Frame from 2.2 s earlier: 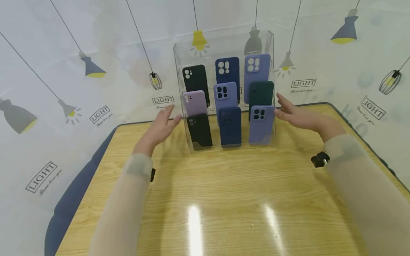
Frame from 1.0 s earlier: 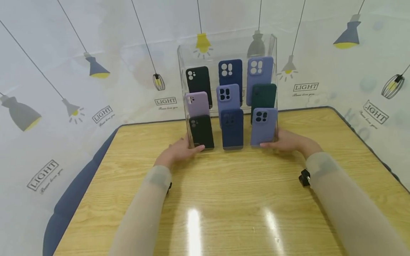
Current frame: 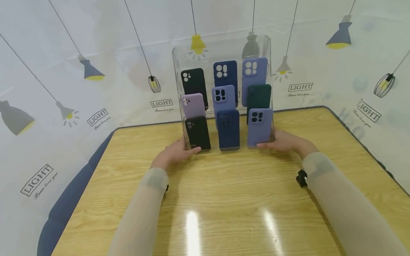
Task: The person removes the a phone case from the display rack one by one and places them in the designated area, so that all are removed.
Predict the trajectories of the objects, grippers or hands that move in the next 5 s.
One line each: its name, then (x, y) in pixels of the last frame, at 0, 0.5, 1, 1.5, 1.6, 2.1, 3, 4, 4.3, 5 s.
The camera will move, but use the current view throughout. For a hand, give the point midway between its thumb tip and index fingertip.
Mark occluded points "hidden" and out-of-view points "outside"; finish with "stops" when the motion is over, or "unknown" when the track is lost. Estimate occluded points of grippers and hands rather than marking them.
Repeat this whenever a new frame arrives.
periwinkle phone case: (259, 127) (259, 127) (259, 127) (259, 127) (259, 127) (259, 128) (257, 129) (217, 160) (204, 173) (195, 192)

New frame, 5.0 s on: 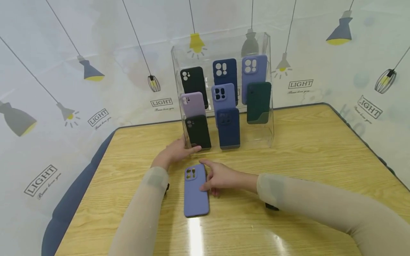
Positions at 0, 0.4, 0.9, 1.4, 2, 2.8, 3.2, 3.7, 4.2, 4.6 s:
navy blue phone case: (229, 127) (229, 127) (229, 127) (229, 127) (229, 127) (228, 128) (228, 130) (228, 130) (223, 122) (218, 126)
right hand: (200, 172) (201, 175) (199, 174) (201, 161) (230, 116) (233, 121) (234, 123) (234, 123) (229, 116) (225, 117)

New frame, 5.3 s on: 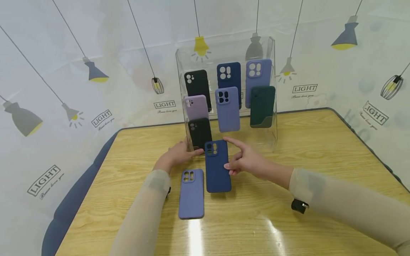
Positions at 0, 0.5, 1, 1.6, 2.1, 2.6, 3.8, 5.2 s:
navy blue phone case: (217, 166) (216, 179) (215, 185) (217, 188) (216, 190) stops
right hand: (224, 150) (221, 162) (220, 166) (222, 170) (221, 171) (223, 174) (220, 157) (208, 132)

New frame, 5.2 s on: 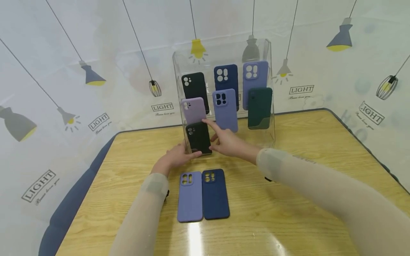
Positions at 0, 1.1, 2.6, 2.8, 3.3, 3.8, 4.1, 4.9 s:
black phone case: (199, 138) (199, 140) (210, 140) (214, 146) (219, 160) (229, 167) (237, 177) (239, 191)
right hand: (206, 134) (207, 134) (219, 130) (222, 136) (228, 148) (235, 155) (242, 163) (244, 177)

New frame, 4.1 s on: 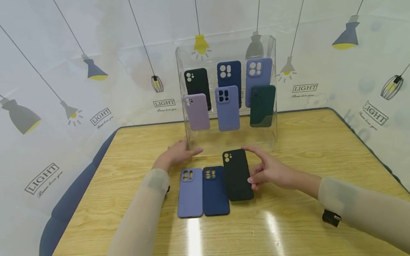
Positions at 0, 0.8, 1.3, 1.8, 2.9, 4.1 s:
black phone case: (238, 175) (240, 189) stops
right hand: (243, 161) (245, 175) (244, 175) (245, 174) (261, 100) (263, 99)

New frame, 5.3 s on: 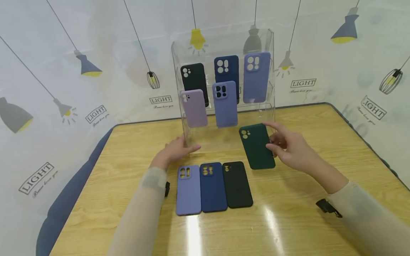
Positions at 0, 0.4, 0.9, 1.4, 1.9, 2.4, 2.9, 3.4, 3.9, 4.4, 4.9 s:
dark green phone case: (257, 146) (264, 169) (265, 177) (263, 180) (263, 181) stops
right hand: (262, 134) (265, 151) (264, 160) (264, 162) (263, 163) (261, 163) (261, 165) (262, 165) (262, 164) (244, 110) (230, 95)

